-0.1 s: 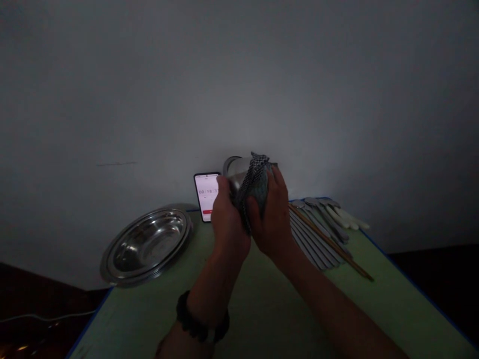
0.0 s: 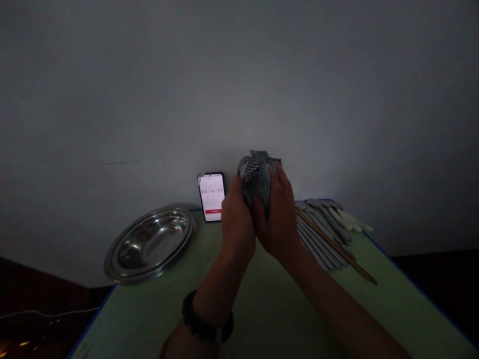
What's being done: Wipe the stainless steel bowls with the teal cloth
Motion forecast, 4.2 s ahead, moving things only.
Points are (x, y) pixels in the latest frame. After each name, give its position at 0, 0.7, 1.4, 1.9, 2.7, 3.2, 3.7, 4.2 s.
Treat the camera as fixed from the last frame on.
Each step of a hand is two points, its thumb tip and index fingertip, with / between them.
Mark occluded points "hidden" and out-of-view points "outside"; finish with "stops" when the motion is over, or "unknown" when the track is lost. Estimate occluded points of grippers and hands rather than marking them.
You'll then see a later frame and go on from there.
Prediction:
small stainless steel bowl: (247, 184) (253, 194) (248, 223) (252, 188) (242, 219) (249, 190) (254, 215) (254, 183)
teal cloth: (257, 179) (322, 169) (260, 211) (282, 175) (270, 206) (278, 190) (279, 197) (291, 182)
left hand: (239, 176)/(256, 182) (226, 161)/(229, 198) (235, 173)/(232, 201) (223, 171)/(228, 181) (232, 172)/(234, 194) (215, 178)/(226, 185) (236, 169)/(240, 193) (216, 176)/(228, 187)
right hand: (256, 198)/(267, 165) (329, 151)/(306, 155) (259, 189)/(269, 212) (294, 162)/(288, 190) (268, 178)/(256, 201) (291, 167)/(273, 185) (282, 171)/(276, 196) (305, 160)/(289, 185)

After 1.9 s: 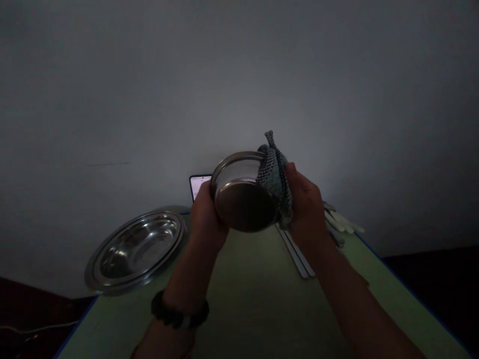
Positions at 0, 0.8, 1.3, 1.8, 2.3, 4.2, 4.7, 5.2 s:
small stainless steel bowl: (245, 192) (233, 226) (242, 195) (246, 221) (247, 188) (249, 201) (243, 219) (249, 209)
teal cloth: (275, 179) (263, 211) (271, 195) (271, 202) (283, 187) (279, 187) (260, 196) (271, 190)
left hand: (216, 175)/(220, 186) (224, 176)/(227, 199) (208, 182)/(218, 189) (228, 173)/(232, 198) (208, 180)/(221, 191) (219, 171)/(224, 191) (226, 168)/(232, 193) (223, 173)/(229, 197)
right hand: (286, 167)/(281, 194) (260, 182)/(249, 206) (283, 172)/(266, 190) (274, 176)/(269, 201) (297, 165)/(282, 190) (286, 167)/(280, 190) (269, 177)/(274, 202) (272, 174)/(276, 196)

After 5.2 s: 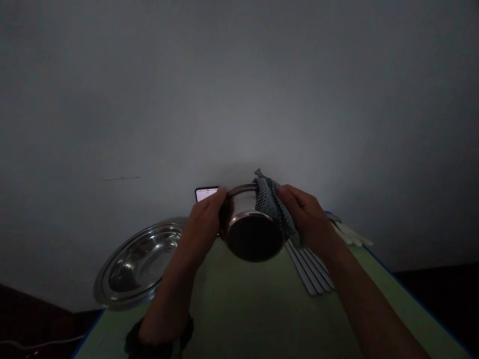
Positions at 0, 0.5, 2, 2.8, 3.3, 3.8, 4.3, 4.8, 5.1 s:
small stainless steel bowl: (253, 223) (255, 252) (235, 270) (234, 309) (236, 261) (242, 248) (232, 231) (256, 254) (263, 262)
teal cloth: (274, 204) (267, 224) (245, 217) (259, 235) (275, 225) (269, 241) (270, 235) (286, 242) (286, 252)
left hand: (228, 188)/(233, 210) (246, 199)/(244, 226) (240, 205)/(234, 229) (259, 250)/(257, 250) (243, 209)/(241, 217) (234, 194)/(232, 203) (202, 184)/(207, 190) (243, 225)/(240, 243) (242, 233)/(244, 237)
right hand: (274, 189)/(279, 210) (261, 203)/(261, 223) (250, 231)/(244, 223) (253, 243)/(237, 227) (274, 204)/(270, 216) (251, 222)/(247, 225) (257, 205)/(265, 224) (265, 213)/(275, 230) (260, 223)/(278, 240)

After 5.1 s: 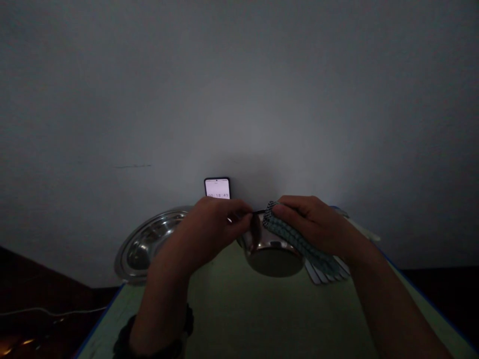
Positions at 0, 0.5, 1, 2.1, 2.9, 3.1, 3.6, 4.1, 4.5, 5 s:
small stainless steel bowl: (272, 245) (277, 261) (264, 254) (262, 249) (257, 212) (290, 245) (260, 273) (256, 218) (283, 265) (277, 268)
teal cloth: (295, 236) (297, 251) (298, 241) (296, 250) (295, 231) (333, 237) (298, 258) (288, 228) (311, 252) (312, 255)
left hand: (251, 218)/(253, 222) (245, 240)/(246, 247) (255, 209)/(251, 230) (253, 202)/(245, 224) (224, 193)/(234, 201) (263, 207)/(263, 229) (258, 218)/(257, 240) (229, 195)/(239, 204) (263, 228)/(263, 244) (251, 237)/(250, 251)
right hand: (271, 208)/(286, 226) (267, 220)/(280, 237) (266, 209)/(272, 227) (262, 208)/(268, 227) (283, 184)/(269, 196) (292, 195)/(283, 207) (259, 223)/(258, 241) (273, 185)/(270, 209) (269, 224)/(276, 241) (270, 229)/(270, 242)

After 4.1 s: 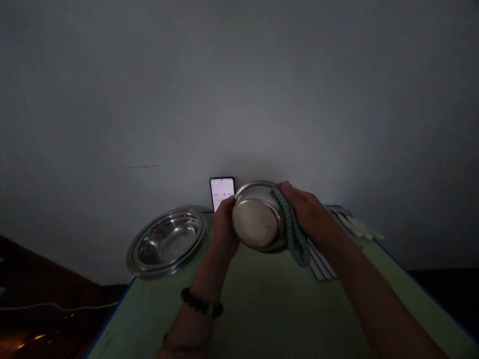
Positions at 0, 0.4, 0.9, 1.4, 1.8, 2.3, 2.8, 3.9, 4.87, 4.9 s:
small stainless steel bowl: (260, 216) (287, 260) (282, 263) (288, 273) (282, 273) (272, 218) (269, 231) (266, 231) (251, 192) (248, 192)
teal cloth: (292, 225) (314, 248) (315, 250) (316, 250) (314, 252) (299, 208) (297, 221) (294, 222) (309, 179) (311, 177)
left hand: (235, 194)/(244, 203) (267, 226)/(268, 241) (256, 233)/(256, 247) (255, 242)/(258, 255) (259, 234)/(252, 251) (242, 182)/(246, 203) (252, 196)/(253, 213) (251, 190)/(250, 209) (225, 176)/(233, 200) (225, 175)/(232, 200)
right hand: (277, 184)/(274, 207) (273, 221)/(280, 238) (275, 226)/(274, 238) (273, 223)/(280, 242) (272, 224)/(273, 241) (286, 176)/(279, 194) (277, 190)/(279, 209) (273, 190)/(273, 209) (334, 168)/(310, 168) (338, 165)/(312, 165)

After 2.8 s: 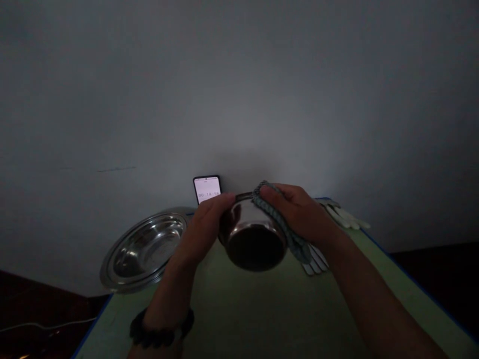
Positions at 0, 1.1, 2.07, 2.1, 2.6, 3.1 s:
small stainless steel bowl: (254, 233) (251, 233) (232, 192) (229, 193) (237, 201) (243, 207)
teal cloth: (281, 221) (279, 222) (294, 174) (296, 173) (251, 202) (272, 201)
left hand: (235, 196)/(237, 214) (234, 190)/(234, 209) (203, 176)/(212, 203) (202, 175)/(211, 203) (236, 187)/(250, 202) (214, 187)/(226, 180)
right hand: (260, 189)/(264, 209) (256, 189)/(258, 209) (319, 162)/(295, 163) (323, 159)/(297, 160) (239, 222)/(233, 188) (273, 186)/(262, 169)

